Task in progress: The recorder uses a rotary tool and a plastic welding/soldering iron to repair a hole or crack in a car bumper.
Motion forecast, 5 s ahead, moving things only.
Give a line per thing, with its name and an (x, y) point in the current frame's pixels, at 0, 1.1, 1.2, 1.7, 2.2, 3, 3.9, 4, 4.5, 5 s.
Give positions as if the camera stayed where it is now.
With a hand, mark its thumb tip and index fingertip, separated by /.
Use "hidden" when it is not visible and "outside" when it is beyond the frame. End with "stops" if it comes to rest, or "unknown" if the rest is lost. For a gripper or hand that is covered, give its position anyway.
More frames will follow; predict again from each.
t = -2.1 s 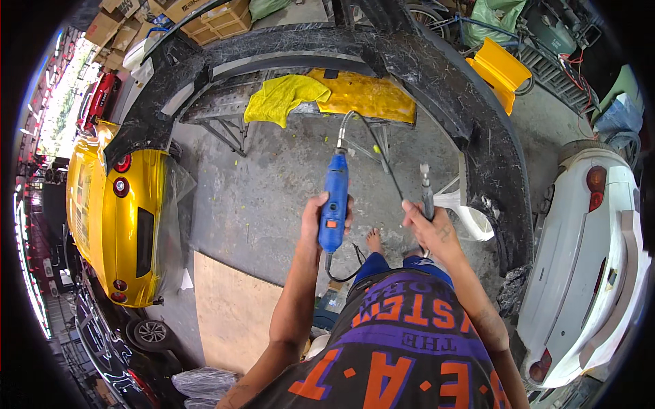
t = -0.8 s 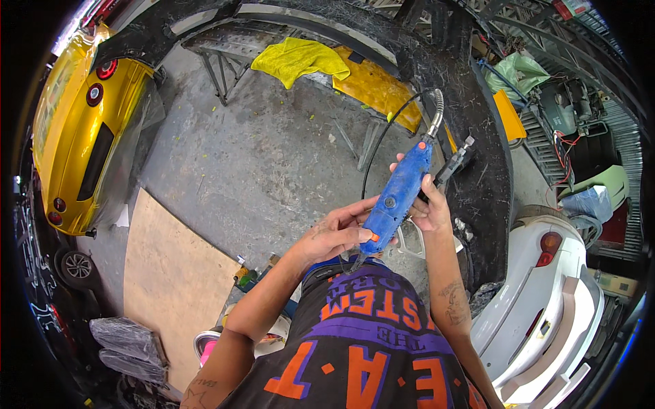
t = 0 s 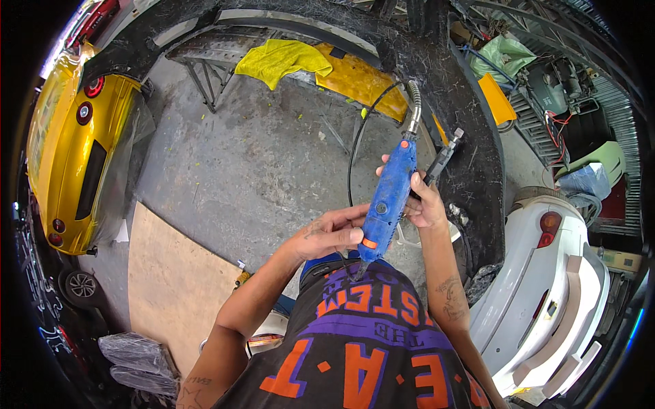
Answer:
blue rotary tool body: (389, 199) (383, 199) (382, 199) (377, 200) (330, 189) (192, 305) (251, 325) (261, 322) (303, 300) (266, 265)
black flex-shaft handpiece: (440, 162) (433, 168) (432, 167) (427, 165) (361, 157) (360, 39) (169, 105) (146, 123) (210, 238) (237, 250)
left hand: (362, 236)/(381, 210) (365, 245)/(379, 208) (366, 246)/(380, 209) (359, 246)/(378, 212) (347, 206)/(339, 186) (182, 289)/(180, 281) (247, 325)/(230, 305) (265, 320)/(243, 309) (314, 295)/(298, 301) (281, 261)/(255, 270)
right hand: (417, 172)/(387, 160) (406, 176)/(384, 165) (405, 177)/(383, 166) (399, 179)/(379, 164) (339, 181)/(343, 174) (307, 29)/(286, 45) (164, 129)/(171, 136) (154, 148)/(162, 157) (219, 250)/(231, 245) (243, 261)/(258, 255)

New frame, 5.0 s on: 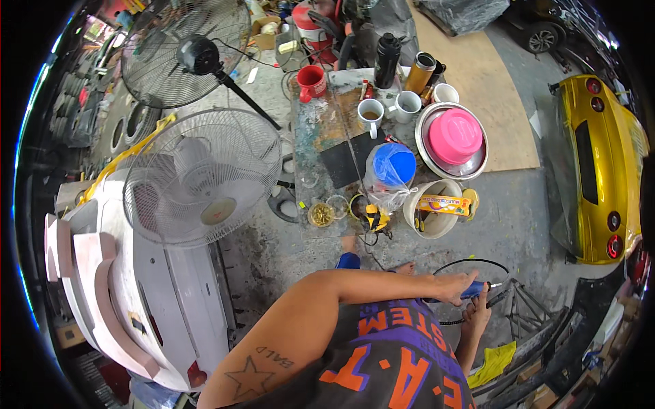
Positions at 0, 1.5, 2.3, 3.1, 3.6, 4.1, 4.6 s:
blue rotary tool body: (467, 290) (467, 308) (466, 306) (463, 303) (463, 304) (457, 299) (427, 278)
black flex-shaft handpiece: (495, 300) (488, 327) (491, 323) stops
left hand: (458, 303)/(473, 277) (345, 172)/(338, 162) (319, 184)/(312, 184) (304, 205)/(297, 207) (317, 179)/(314, 182) (369, 202)/(365, 199) (412, 295)/(420, 272)
right hand: (487, 289)/(477, 298) (493, 306)/(484, 315) (492, 305)/(484, 313) (489, 301)/(481, 305) (490, 299)/(483, 308) (481, 296)/(478, 309) (482, 307)/(483, 299)

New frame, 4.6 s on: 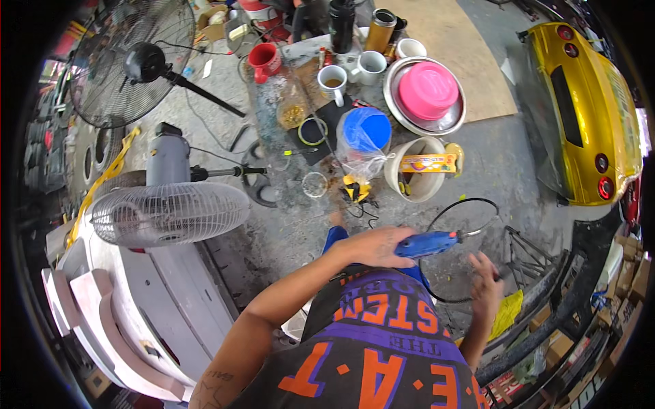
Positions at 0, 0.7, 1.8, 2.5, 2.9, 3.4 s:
blue rotary tool body: (423, 244) (296, 221) (315, 191) (321, 193) stops
black flex-shaft handpiece: (496, 276) (593, 325) (581, 338) (458, 250) (452, 243) (447, 247)
slim utility knife with yellow-green end: (299, 151) (299, 151) (299, 151) (388, 185) (460, 217) (459, 222)
left hand: (410, 265)/(414, 239) (287, 234)/(294, 216) (305, 181)/(303, 168) (323, 173)/(321, 172) (457, 217)/(444, 221) (457, 223)/(443, 224)
right hand: (485, 265)/(484, 256) (605, 305)/(603, 293) (583, 329)/(585, 315) (446, 250)/(440, 265) (444, 244)/(436, 267) (441, 247)/(430, 267)

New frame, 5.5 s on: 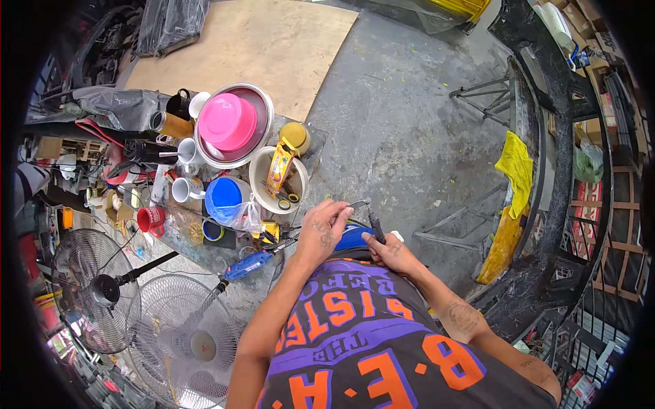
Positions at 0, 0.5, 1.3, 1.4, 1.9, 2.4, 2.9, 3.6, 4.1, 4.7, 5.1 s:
left hand: (349, 211)/(346, 207) (348, 209)/(347, 207) (351, 209)/(349, 220) (351, 209)/(349, 220) (350, 210)/(348, 221) (349, 209)/(346, 220) (346, 209)/(345, 220) (352, 211)/(348, 207) (351, 213)/(348, 209) stops

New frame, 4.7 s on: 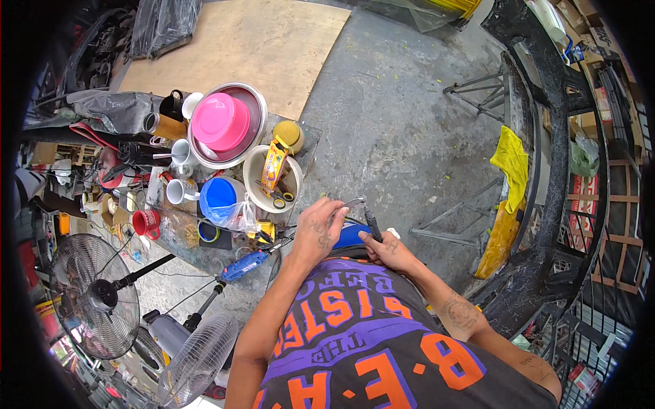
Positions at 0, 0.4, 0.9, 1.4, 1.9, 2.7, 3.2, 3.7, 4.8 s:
left hand: (345, 211)/(342, 207) (344, 208)/(341, 209) (344, 207)/(343, 221) (342, 208)/(339, 225) (344, 207)/(342, 221) (345, 206)/(341, 207) (349, 210)/(345, 218) (347, 204)/(343, 223) (345, 200)/(341, 203)

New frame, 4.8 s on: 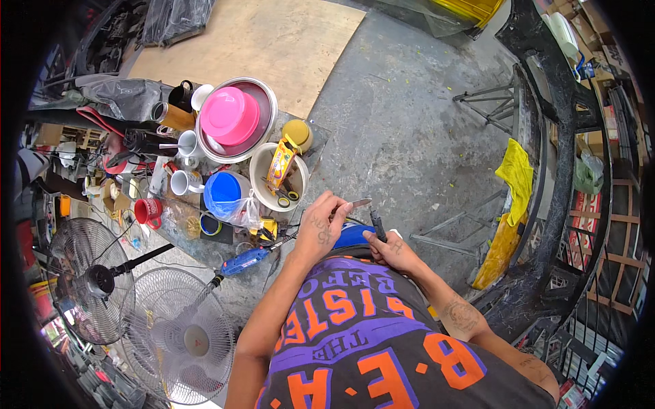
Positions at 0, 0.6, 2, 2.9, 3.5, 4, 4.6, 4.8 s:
blue rotary tool body: (244, 262) (244, 262) (252, 256) (248, 232) (269, 283) (268, 309) stops
black flex-shaft handpiece: (378, 227) (400, 187) (394, 221) outside outside (382, 394) (382, 388) (382, 385)
slim utility knife with yellow-green end: (355, 204) (287, 244) (250, 280) stops
left hand: (349, 205)/(344, 207) (288, 244)/(293, 247) (246, 267)/(240, 249) (237, 244)/(236, 222) (278, 281)/(279, 271) (353, 400)/(373, 384) (359, 394)/(365, 388) (367, 394)/(373, 388)
right hand: (367, 231)/(379, 252) (387, 189)/(399, 204) (380, 220)/(384, 241) outside outside (380, 389)/(364, 392) (379, 389)/(379, 374) (381, 385)/(380, 370)

